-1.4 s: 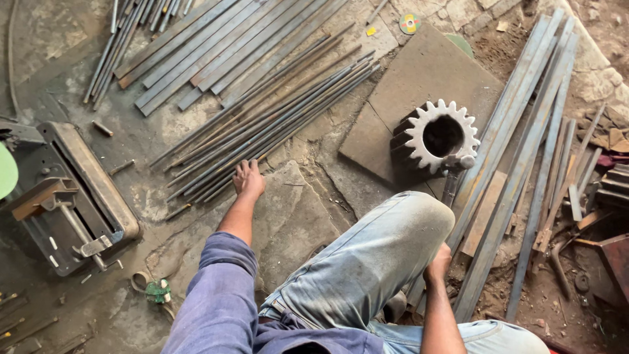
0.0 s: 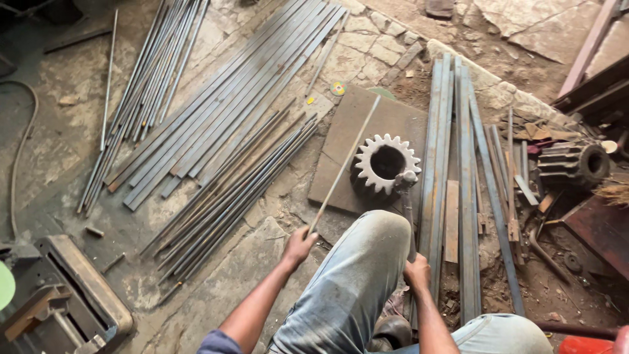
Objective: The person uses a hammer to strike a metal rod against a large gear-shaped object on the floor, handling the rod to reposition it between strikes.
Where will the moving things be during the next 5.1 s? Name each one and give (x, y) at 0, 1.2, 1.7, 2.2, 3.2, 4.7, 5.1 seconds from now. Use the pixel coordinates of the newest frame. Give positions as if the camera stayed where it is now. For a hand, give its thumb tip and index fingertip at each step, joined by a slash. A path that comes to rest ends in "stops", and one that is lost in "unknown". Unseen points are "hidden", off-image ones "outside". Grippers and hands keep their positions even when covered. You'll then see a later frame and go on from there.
metal-handled hammer: (409, 216) (401, 225) (408, 244) (430, 219) (414, 223) (418, 186) (441, 133)
thin round steel rod: (343, 168) (408, 164) (416, 149) (373, 175) (365, 187) (357, 195) (351, 201)
left hand: (316, 232)/(314, 229) (400, 196)/(415, 186) (415, 172)/(428, 182) (354, 210)/(354, 221) (339, 235)/(334, 248) (311, 248)/(308, 258) (299, 265)/(297, 275)
right hand: (397, 250)/(405, 256) (394, 255)/(397, 256) (392, 259)/(396, 263) (415, 255)/(416, 257) (409, 258)/(415, 259) (413, 220)/(420, 217) (421, 178)/(427, 176)

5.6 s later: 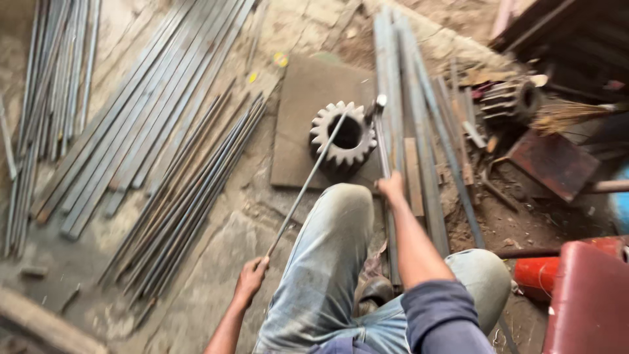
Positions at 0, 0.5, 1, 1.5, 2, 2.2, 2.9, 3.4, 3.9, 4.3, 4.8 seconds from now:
metal-handled hammer: (381, 143) (382, 172) (379, 179) (379, 192) (383, 203) (383, 209) (408, 147) (365, 155) (374, 188) (384, 187) (407, 147)
thin round steel rod: (306, 185) (342, 56) (331, 125) (316, 152) (371, 123) (372, 120) (329, 143) (326, 145) (348, 132) (362, 117) (318, 162)
left hand: (267, 259)/(266, 271) (299, 166)/(306, 177) (290, 177)/(291, 194) (303, 185)/(303, 193) (369, 157)/(390, 156) (376, 145)/(392, 153) (307, 201)/(310, 213) (302, 209)/(304, 222) (345, 149)/(357, 161) (362, 123)/(378, 141) (302, 208)/(302, 218)
right hand: (376, 180)/(383, 176) (382, 212)/(396, 196) (387, 216)/(394, 202) (384, 228)/(388, 219) (381, 230)/(390, 219) (380, 231)/(388, 222) (405, 191)/(401, 199) (366, 191)/(374, 198) (380, 226)/(379, 229) (378, 221)/(376, 223) (408, 192)/(400, 202)

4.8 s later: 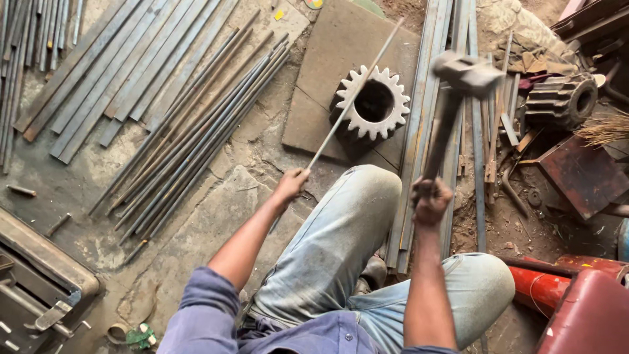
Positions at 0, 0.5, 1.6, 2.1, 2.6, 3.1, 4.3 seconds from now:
metal-handled hammer: (443, 133) (397, 109) (387, 135) (387, 138) (403, 156) (397, 157) (390, 157)
thin round steel rod: (337, 125) (335, 129) (275, 120) (78, 39) hidden hidden hidden
left hand: (309, 171)/(307, 181) (286, 202)/(283, 203) (254, 205)/(246, 214) (158, 86)/(132, 63) (210, 170)/(182, 157) (203, 175)/(188, 166) (312, 166)/(312, 148)
right hand: (430, 182)/(417, 189) (399, 146)/(393, 165) (383, 175)/(388, 171) (382, 179)/(379, 173) (397, 189)/(401, 198) (395, 201)/(398, 204) (386, 203)/(389, 203)

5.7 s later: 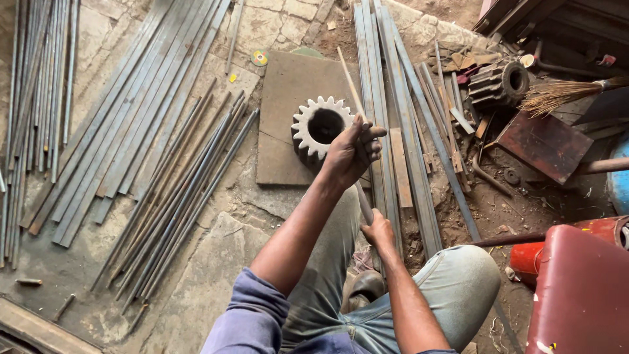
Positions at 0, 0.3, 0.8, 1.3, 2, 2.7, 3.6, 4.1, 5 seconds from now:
metal-handled hammer: (363, 199) (364, 201) (371, 183) (374, 128) (374, 180) (376, 188) (373, 128) (370, 122) (360, 169)
thin round steel rod: (355, 96) (355, 90) (319, 121) (311, 149) (323, 132) (347, 110) (325, 111) (308, 159) (230, 177)
left hand: (354, 117)/(370, 124) (354, 108)/(371, 121) (297, 177)/(300, 186) (281, 223)/(283, 233) (318, 171)/(330, 182) (360, 143)/(376, 156) (295, 181)/(295, 196) (273, 246)/(272, 264) (239, 253)/(234, 270)
right hand: (361, 224)/(372, 213) (363, 225)/(368, 218) (368, 221)/(369, 216) (368, 165)/(377, 161) (376, 214)/(388, 204) (374, 217)/(380, 211) (374, 161)/(373, 169) (376, 161)/(372, 175) (367, 204)/(365, 212)

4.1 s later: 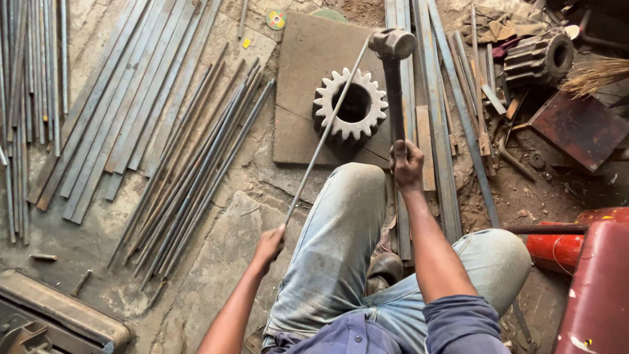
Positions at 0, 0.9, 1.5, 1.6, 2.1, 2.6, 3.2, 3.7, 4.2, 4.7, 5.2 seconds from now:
metal-handled hammer: (396, 100) (377, 150) (377, 149) (376, 151) (379, 147) (376, 159) (373, 156) (371, 152) (370, 154) (375, 164) (373, 162)
thin round steel rod: (323, 138) (239, 153) (10, 79) hidden hidden hidden hidden hidden hidden hidden hidden
thin round steel rod: hidden hidden hidden hidden hidden (218, 172) (245, 165) (272, 126) (331, 94) (362, 95) (361, 97)
left hand: (283, 226)/(281, 244) (248, 232)/(242, 248) (198, 154)/(172, 136) (216, 176)/(194, 160) (218, 211)/(191, 196) (210, 220)/(197, 215) (233, 233)/(231, 233) (268, 205)/(269, 206) (332, 142)/(334, 143) (376, 148)/(380, 128) (378, 157)/(381, 135)
right hand: (400, 145)/(393, 158) (383, 187)/(380, 195) (385, 186)/(382, 195) (385, 186)/(382, 195) (384, 188)/(381, 193) (382, 190)/(379, 198) (381, 188)/(380, 200) (378, 184)/(376, 196) stops

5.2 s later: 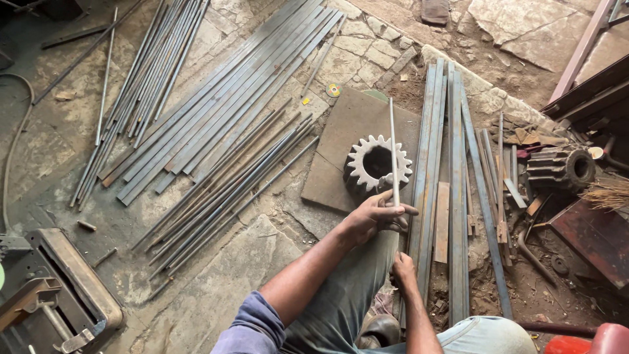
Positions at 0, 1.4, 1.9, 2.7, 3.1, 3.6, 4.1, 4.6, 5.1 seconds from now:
metal-handled hammer: (396, 226) (391, 227) (393, 229) (392, 232) (395, 231) (396, 241) (397, 239) (408, 222) (422, 174)
thin round steel rod: (394, 157) (388, 159) (389, 156) (388, 155) (390, 149) (402, 137) (396, 136) (367, 159) (382, 151)
left hand: (400, 208)/(406, 193) (381, 203)/(393, 185) (381, 205)/(394, 185) (380, 202)/(393, 185) (384, 191)/(402, 191) (400, 174)/(414, 179) (396, 161)/(410, 172) (332, 216)/(331, 229) (337, 217)/(336, 229)
right hand: (395, 247)/(391, 262) (393, 248)/(390, 264) (393, 249)/(391, 265) (392, 250)/(389, 266) (397, 252)/(393, 264) (392, 260)/(388, 273) (383, 266)/(385, 268) (413, 249)/(404, 266) (416, 207)/(410, 215)

